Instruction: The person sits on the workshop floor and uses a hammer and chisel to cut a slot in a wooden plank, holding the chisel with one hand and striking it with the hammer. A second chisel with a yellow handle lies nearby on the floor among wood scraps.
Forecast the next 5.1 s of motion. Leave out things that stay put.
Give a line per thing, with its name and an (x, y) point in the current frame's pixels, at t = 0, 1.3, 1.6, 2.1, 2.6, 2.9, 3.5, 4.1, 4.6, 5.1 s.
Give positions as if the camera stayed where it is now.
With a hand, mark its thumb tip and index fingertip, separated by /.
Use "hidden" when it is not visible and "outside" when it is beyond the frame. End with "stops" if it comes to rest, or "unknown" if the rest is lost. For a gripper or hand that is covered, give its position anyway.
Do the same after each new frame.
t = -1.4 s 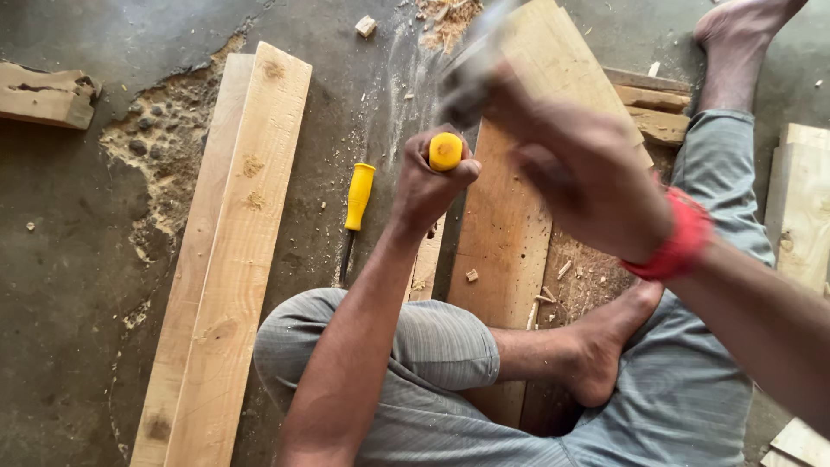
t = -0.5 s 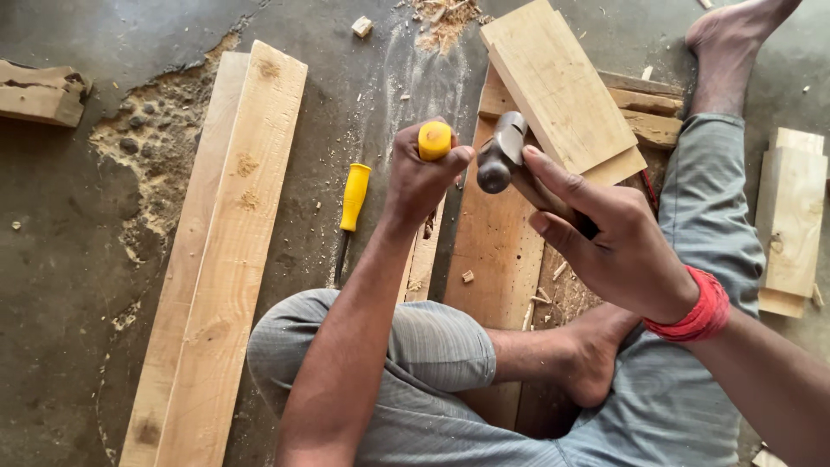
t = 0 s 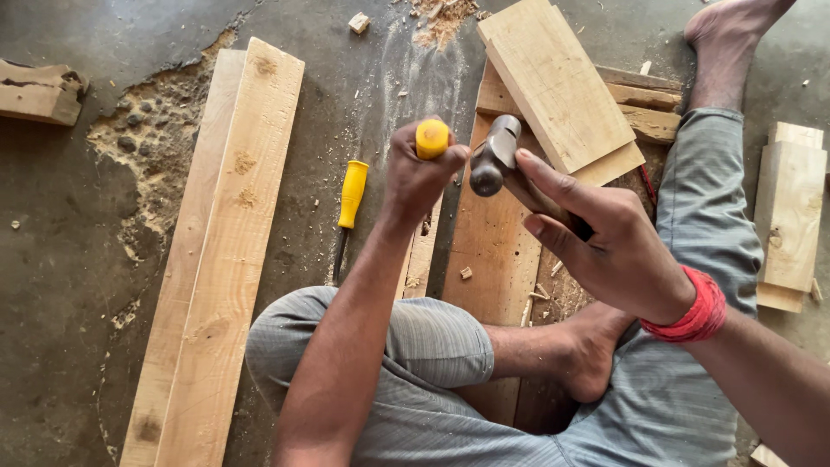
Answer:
ball-peen hammer with wooden handle: (519, 184) (513, 196) (498, 148) (557, 89) (580, 85) (463, 176) (481, 194) (570, 301) (566, 297) (565, 270)
yellow-handled chisel: (432, 139) (428, 164) (433, 173) (426, 183) (433, 187) (449, 193) (438, 196) (438, 97) (479, 153) (472, 162)
left hand: (466, 150)/(454, 157) (458, 174)/(451, 177) (463, 183)/(454, 185) (457, 199)/(449, 195) (458, 204)/(452, 201) (467, 210)/(463, 204) (469, 221)/(473, 205) (460, 136)/(442, 110) (507, 173)/(492, 172) (491, 182)/(484, 182)
right hand: (526, 226)/(520, 153) (528, 241)/(519, 173) (522, 204)/(518, 132) (547, 166)/(553, 151) (551, 147)/(540, 114) (511, 219)/(488, 181) (508, 227)/(491, 180) (572, 327)/(570, 287) (568, 327)/(566, 279) (571, 300)/(567, 245)

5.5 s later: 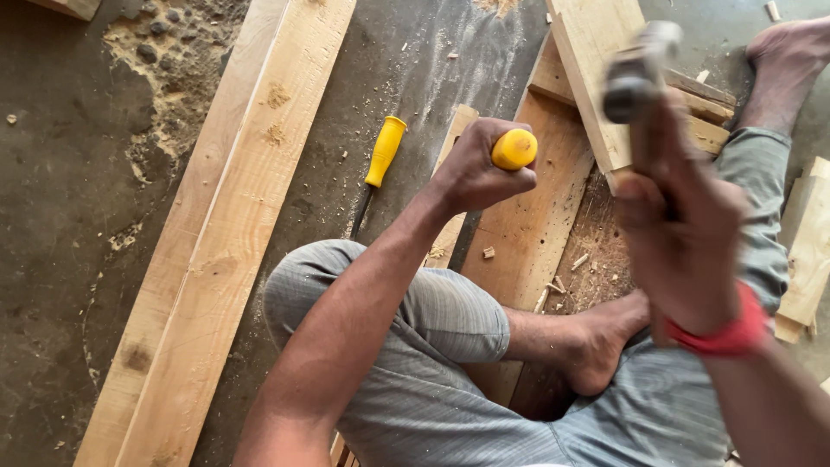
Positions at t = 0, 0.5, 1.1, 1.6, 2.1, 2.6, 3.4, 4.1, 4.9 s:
ball-peen hammer with wooden handle: (648, 123) (517, 158) (550, 130) (703, 81) (784, 108) (536, 182) (581, 277) (508, 169) (547, 191)
yellow-handled chisel: (514, 150) (496, 165) (473, 160) (468, 163) (469, 166) (471, 156) (486, 135) (478, 173) (462, 105)
left hand: (527, 174)/(519, 171) (509, 179)/(507, 170) (493, 186)/(493, 178) (485, 186)/(487, 179) (483, 193)/(484, 182) (488, 177)/(490, 170) (511, 157)/(510, 152) (501, 184)/(502, 172) (499, 111)/(487, 119)
right hand: (615, 190)/(640, 113) (549, 190)/(543, 129) (551, 211)/(550, 156) (609, 172)/(649, 89) (591, 149)/(631, 58) (539, 219)/(543, 160) (581, 306)/(587, 259) (508, 202)/(504, 127) (545, 223)/(559, 165)

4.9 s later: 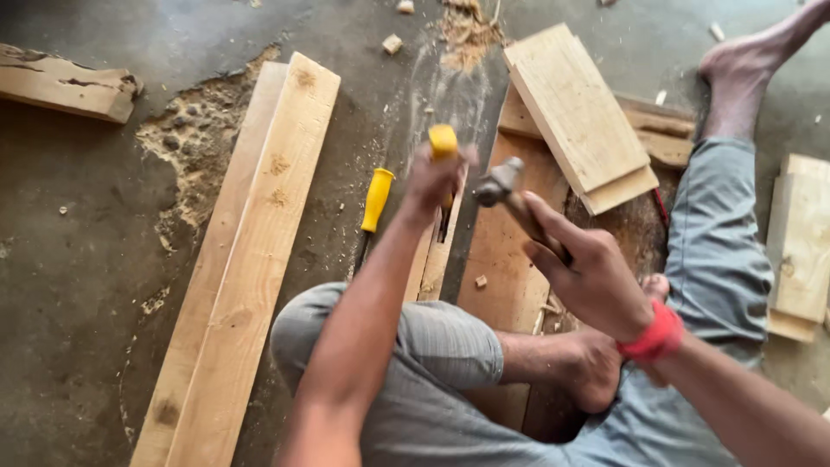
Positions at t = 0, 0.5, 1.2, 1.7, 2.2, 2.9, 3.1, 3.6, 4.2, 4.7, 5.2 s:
ball-peen hammer with wooden handle: (524, 217) (561, 286) (541, 271) (476, 207) (472, 204) (469, 204) (470, 211) (480, 208) (460, 203) (502, 177) (505, 197)
yellow-handled chisel: (444, 149) (422, 171) (444, 195) (438, 213) (434, 213) (448, 197) (452, 198) (458, 199) (447, 190) (448, 200) (439, 202)
left hand: (477, 151)/(468, 159) (457, 187)/(450, 177) (461, 210)/(470, 201) (472, 212)/(466, 192) (470, 212)/(464, 199) (473, 216)/(468, 200) (474, 217)/(469, 199) (477, 218)/(473, 203) (470, 211)/(466, 195) (467, 216)/(469, 209) (466, 211)/(460, 201)
right hand: (527, 246)/(531, 192) (562, 323)/(567, 274) (543, 312)/(554, 252) (493, 250)/(490, 183) (499, 251)/(495, 188) (487, 242)/(480, 185) (499, 251)/(489, 194) (502, 248)/(496, 189) (488, 241)/(471, 185) (520, 219)/(516, 159) (522, 242)/(520, 174)

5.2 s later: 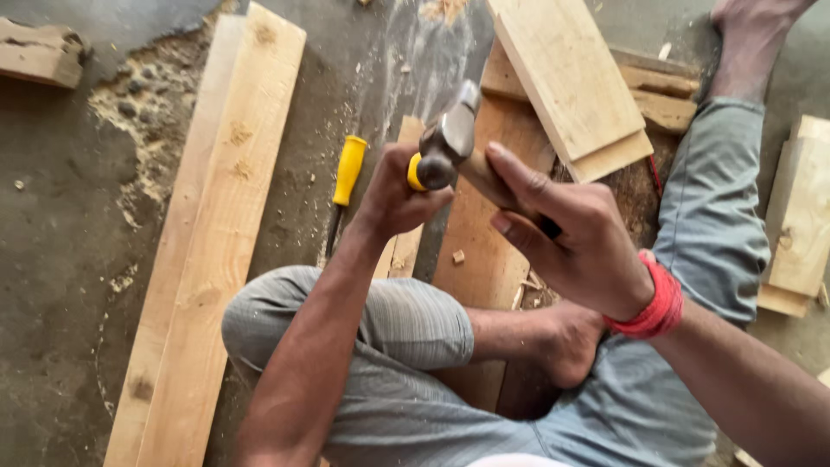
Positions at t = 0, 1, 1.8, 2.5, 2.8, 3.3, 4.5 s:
ball-peen hammer with wooden handle: (477, 171) (438, 173) (443, 182) (492, 138) (463, 142) (617, 64) (524, 208)
yellow-handled chisel: (416, 173) (439, 156) (448, 156) (439, 164) (436, 162) (438, 158) (428, 136)
left hand: (446, 182)/(440, 172) (455, 180)/(454, 162) (464, 181)/(458, 165) (457, 182)/(450, 180) (455, 181)/(450, 174) (456, 183)/(454, 179) (452, 149)/(447, 151)
right hand: (496, 220)/(492, 145) (459, 213)/(445, 146) (468, 225)/(453, 162) (501, 190)/(504, 126) (486, 202)/(470, 149) (572, 123)/(571, 112) (536, 240)/(526, 197)

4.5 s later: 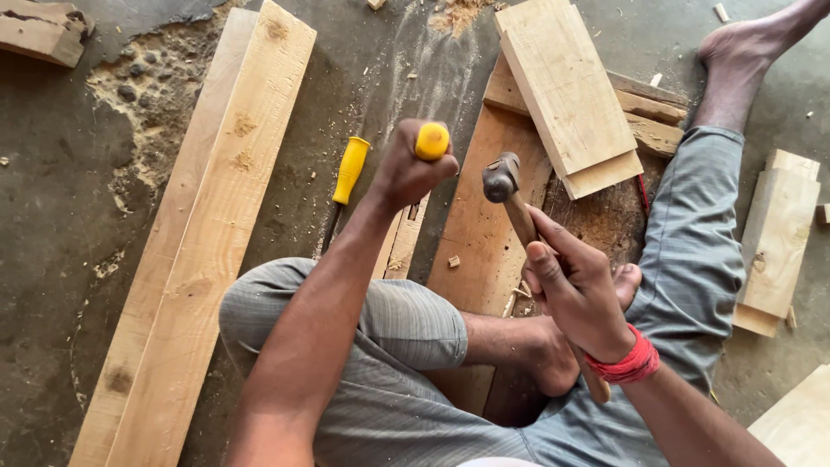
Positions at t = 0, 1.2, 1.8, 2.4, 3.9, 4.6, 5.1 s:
ball-peen hammer with wooden handle: (520, 218) (511, 126) (464, 170) (501, 169) (533, 193) (513, 97) (548, 188)
yellow-handled chisel: (431, 143) (440, 145) (454, 198) (439, 166) (421, 140) (444, 139) (444, 107)
left hand: (453, 157)/(448, 159) (460, 162)/(449, 164) (462, 164)/(452, 172) (454, 185)/(444, 183) (442, 161)/(438, 160) (459, 159)/(447, 156) (463, 125)/(446, 102)
right hand: (531, 250)/(522, 208) (480, 181)/(482, 149) (484, 200)/(482, 166) (515, 210)/(515, 163) (543, 232)/(535, 194) (523, 160)/(525, 123) (557, 222)/(546, 193)

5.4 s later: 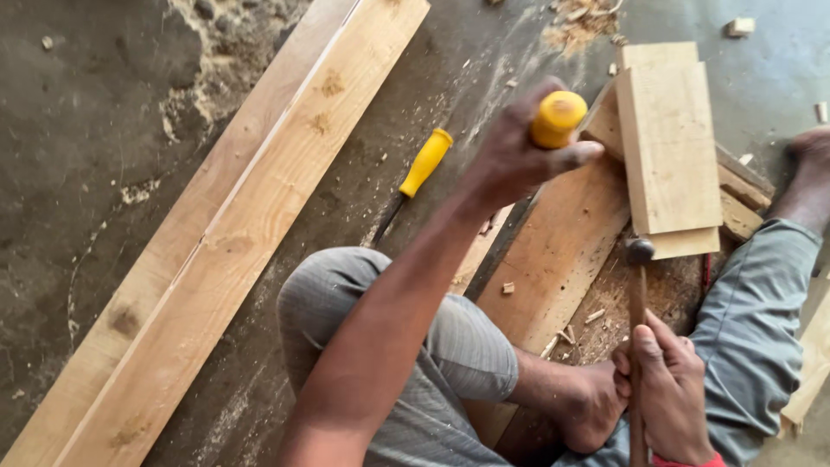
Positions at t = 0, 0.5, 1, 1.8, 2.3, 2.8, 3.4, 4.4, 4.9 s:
ball-peen hammer with wooden handle: (638, 296) (648, 273) (638, 161) (641, 146) (604, 194) (671, 212) (759, 192) (643, 237) (776, 305)
yellow-handled chisel: (556, 119) (548, 131) (570, 152) (560, 156) (552, 159) (545, 181) (537, 184) (532, 176) (523, 188)
left hand: (598, 151)/(574, 123) (589, 153)/(568, 148) (605, 185)/(580, 172) (588, 188)/(570, 174) (584, 196)/(584, 171) (563, 211)/(550, 200) (552, 212)/(537, 203) (543, 208)/(537, 202) (534, 219)/(527, 212)
right hand: (637, 326)/(622, 299) (650, 315)/(637, 277) (638, 209)/(644, 163) (639, 216)/(658, 163) (604, 227)/(627, 174) (639, 261)/(670, 198) (707, 275)/(749, 195) (658, 307)/(670, 249) (720, 265)/(764, 198)

